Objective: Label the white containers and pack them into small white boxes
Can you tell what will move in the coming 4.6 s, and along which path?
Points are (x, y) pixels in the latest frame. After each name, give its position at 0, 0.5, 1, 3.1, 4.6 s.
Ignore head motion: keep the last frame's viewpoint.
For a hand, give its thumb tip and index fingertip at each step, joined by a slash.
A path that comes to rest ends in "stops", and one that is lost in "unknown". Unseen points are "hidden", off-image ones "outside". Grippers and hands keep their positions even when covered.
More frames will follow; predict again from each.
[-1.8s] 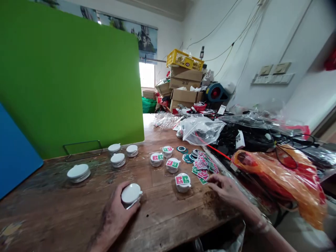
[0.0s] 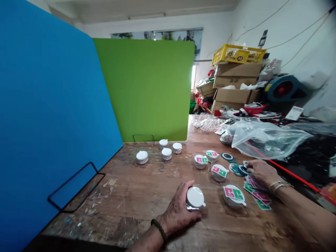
white round container: (195, 198) (204, 194) stops
teal ring: hidden (243, 158) (210, 152) stops
teal and white ring: hidden hidden hidden (226, 161) (218, 167)
left hand: (199, 217)/(195, 183) (211, 222)/(203, 178) (200, 191)/(194, 171) (199, 185)/(196, 173) (197, 185)/(195, 174)

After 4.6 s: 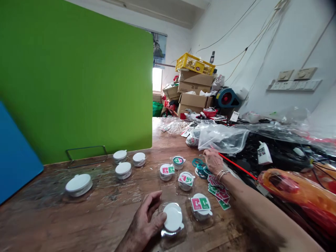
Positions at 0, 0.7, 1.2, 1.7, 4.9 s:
white round container: (120, 156) (120, 156) (120, 156) (120, 156) (130, 150)
teal and white ring: hidden (165, 171) (173, 170) stops
left hand: (164, 213)/(162, 195) (166, 215)/(163, 195) (165, 215)/(160, 194) (149, 248)/(143, 225) (136, 156)/(130, 147)
right hand: (204, 153)/(203, 154) (173, 162)/(172, 162) (220, 184)/(214, 178) (220, 189)/(217, 182) unknown

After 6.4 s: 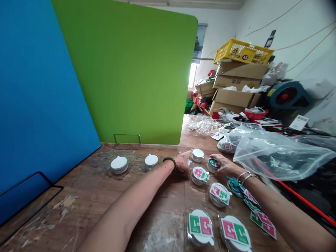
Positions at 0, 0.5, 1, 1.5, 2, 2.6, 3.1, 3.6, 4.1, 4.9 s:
white round container: (200, 228) (200, 228) (200, 228) (200, 228) (200, 228) (200, 228) (206, 250) (218, 247) stops
white round container: (119, 165) (119, 165) (119, 165) (114, 166) (171, 194) (178, 201) (181, 211) (200, 199) stops
white round container: (151, 162) (153, 161) (173, 169) (199, 179) stops
white container with pink and green label: (235, 233) (235, 233) (235, 233) (235, 233) (233, 230) (234, 229) (238, 219) stops
right hand: (218, 172)/(209, 157) (205, 181)/(198, 161) (208, 177)/(201, 160) (220, 181)/(212, 165) outside/(241, 228) outside/(236, 216) outside/(201, 232) outside outside unknown

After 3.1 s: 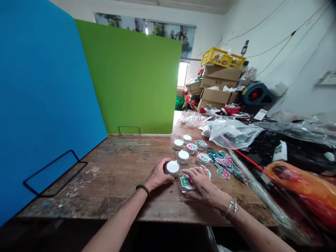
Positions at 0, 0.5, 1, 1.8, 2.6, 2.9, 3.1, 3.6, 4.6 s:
white round container: (186, 183) (194, 182) stops
white round container: (172, 168) (185, 163) stops
left hand: (174, 178)/(173, 161) (183, 174)/(178, 157) outside/(234, 251) (217, 246)/(220, 250) (221, 245)/(224, 243) (223, 246)/(226, 243) (223, 246)/(227, 245) outside/(236, 242) outside
right hand: (189, 193)/(183, 173) (219, 241)/(212, 230) outside outside outside outside outside outside outside/(239, 241)

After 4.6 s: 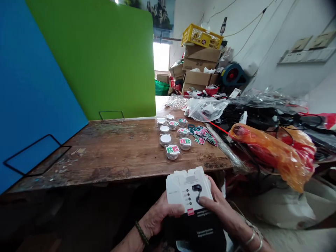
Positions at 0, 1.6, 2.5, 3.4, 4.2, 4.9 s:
white round container: (172, 152) (172, 152) (172, 152) (172, 152) (157, 143) (156, 142)
stack of flat black and white boxes: (192, 206) (169, 169) (189, 145) (209, 157) (214, 161) (214, 161)
left hand: (189, 213)/(191, 185) (174, 160)/(165, 147) (199, 138)/(190, 127) (212, 141)/(200, 134) (157, 138)/(156, 135) (174, 141)/(176, 141)
right hand: (203, 196)/(198, 175) (198, 143)/(208, 130) (210, 138)/(207, 126) (214, 147)/(210, 134) (195, 126)/(192, 125) (197, 127)/(194, 124)

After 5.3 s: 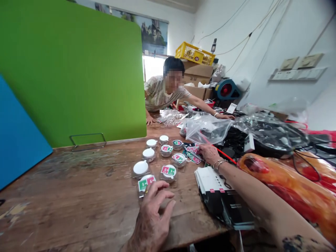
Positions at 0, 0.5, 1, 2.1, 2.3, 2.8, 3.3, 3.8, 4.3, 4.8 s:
pink and green label: hidden (207, 147) (172, 172) (148, 155) stops
pink and green label: hidden hidden hidden (122, 160) (123, 160) (150, 140) (150, 144) stops
pink and green label: hidden hidden hidden (117, 163) (118, 163) (117, 161) (119, 159) (157, 139) (162, 139) (162, 139)
left hand: (170, 200)/(174, 200) (177, 192)/(180, 189) (175, 178)/(170, 176) (122, 159)/(124, 159) (122, 158)/(124, 159) (119, 158)/(121, 159) (119, 158)/(119, 159) (119, 157)/(120, 158) (122, 159)/(120, 159) (122, 160)/(119, 158)
right hand: (200, 150)/(199, 152) (208, 142)/(209, 144) (176, 173)/(174, 165) (148, 152)/(148, 154) (141, 150)/(142, 152) (150, 137)/(150, 140) (146, 141)/(145, 143) (157, 136)/(157, 137) (167, 135)/(167, 135) (199, 153)/(198, 153)

